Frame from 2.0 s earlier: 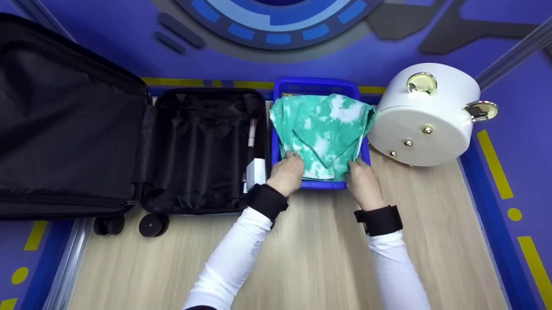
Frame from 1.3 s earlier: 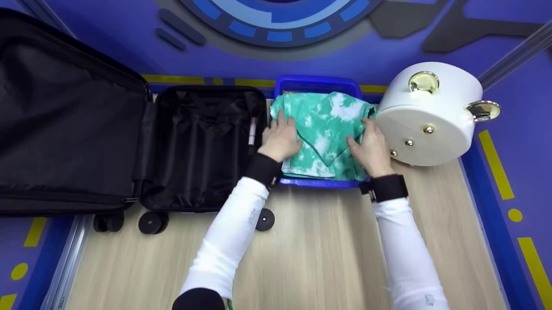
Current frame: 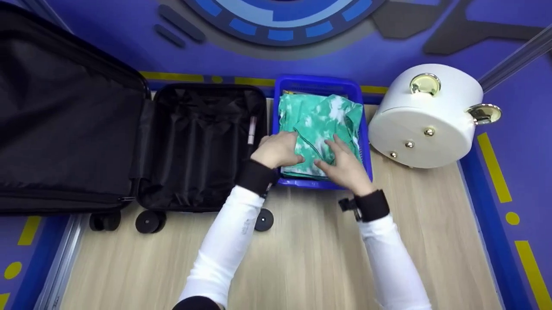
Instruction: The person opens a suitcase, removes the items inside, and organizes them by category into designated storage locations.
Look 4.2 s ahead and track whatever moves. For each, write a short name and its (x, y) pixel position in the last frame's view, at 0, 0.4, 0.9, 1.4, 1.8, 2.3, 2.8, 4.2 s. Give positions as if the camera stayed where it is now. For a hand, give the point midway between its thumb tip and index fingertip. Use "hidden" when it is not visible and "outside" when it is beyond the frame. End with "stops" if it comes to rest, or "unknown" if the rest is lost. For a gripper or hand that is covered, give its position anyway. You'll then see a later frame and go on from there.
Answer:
round white cosmetics organizer with gold ears: (426, 115) (426, 115) (426, 115) (426, 115) (426, 115) (426, 115) (431, 123) (446, 195)
left hand: (303, 155) (272, 178) (265, 209) (266, 215) stops
right hand: (323, 153) (314, 179) (308, 186) (310, 187) (372, 161) (474, 114) (480, 114) (498, 198)

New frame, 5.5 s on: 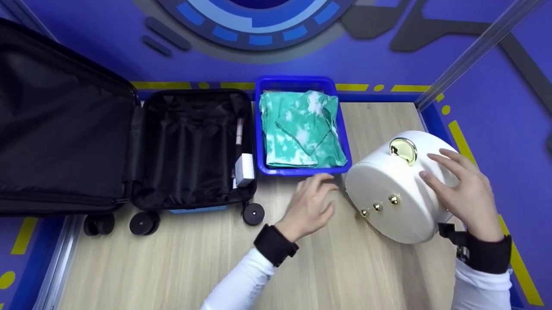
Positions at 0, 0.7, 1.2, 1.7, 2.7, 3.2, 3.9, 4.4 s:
white top drawer with gold knob: (395, 196) (397, 193) (392, 197) (384, 208) (379, 214) stops
left hand: (337, 198) (398, 204) (391, 208) (369, 223) (361, 234) (334, 208) (253, 163) (251, 170)
right hand: (428, 169) (418, 174) stops

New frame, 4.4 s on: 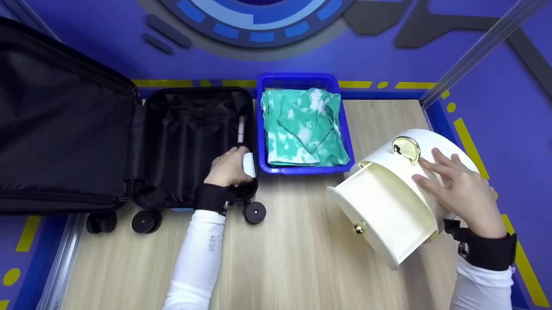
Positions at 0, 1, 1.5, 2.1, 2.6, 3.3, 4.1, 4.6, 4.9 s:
white top drawer with gold knob: (381, 214) (381, 214) (381, 214) (381, 214) (381, 214) (381, 214) (382, 214) (387, 210) (390, 205)
small white box: (248, 165) (298, 165) (364, 178) (391, 205) (392, 211) (384, 199) stops
left hand: (253, 169) (306, 162) (370, 176) (393, 201) (390, 206) (358, 183) (360, 233) (373, 222) (385, 213)

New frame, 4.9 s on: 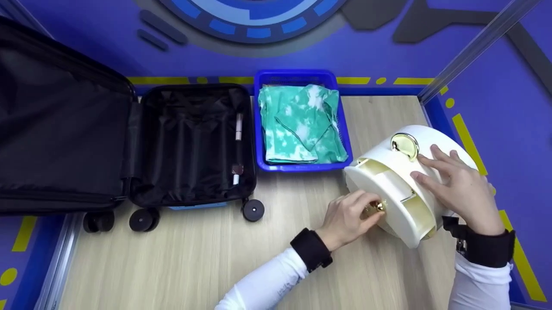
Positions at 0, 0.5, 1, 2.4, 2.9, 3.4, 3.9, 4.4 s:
white top drawer with gold knob: (389, 201) (394, 195) stops
white middle drawer with gold knob: hidden hidden (380, 204) (381, 207) (378, 213) (373, 217) stops
left hand: (383, 210) (396, 201) (394, 200) (376, 214) (362, 228) (353, 237) (354, 230) (327, 207)

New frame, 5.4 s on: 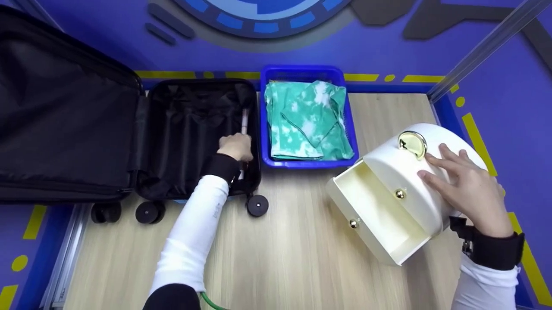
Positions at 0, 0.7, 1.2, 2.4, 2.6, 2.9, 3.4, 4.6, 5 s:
small dark red bottle with white cap: (241, 171) hidden hidden (379, 200) hidden hidden hidden (376, 206) (376, 206)
left hand: (252, 156) (254, 167) (255, 146) (379, 204) (381, 210) (379, 216) (379, 215) (355, 228) (359, 226)

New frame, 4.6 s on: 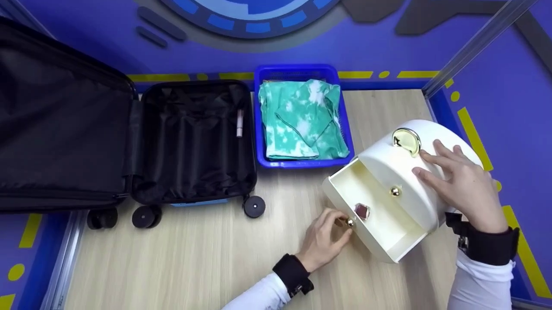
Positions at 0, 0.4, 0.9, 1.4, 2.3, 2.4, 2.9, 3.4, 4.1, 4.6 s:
white middle drawer with gold knob: (373, 212) (374, 211) (379, 205) (381, 199) stops
white bottom drawer with gold knob: hidden hidden hidden hidden (368, 206) (367, 206) (367, 206) (367, 206) (366, 212) (362, 216)
left hand: (352, 226) (356, 225) (369, 214) (381, 203) (367, 209) (368, 209) (368, 207) (368, 208) (358, 218) (349, 227)

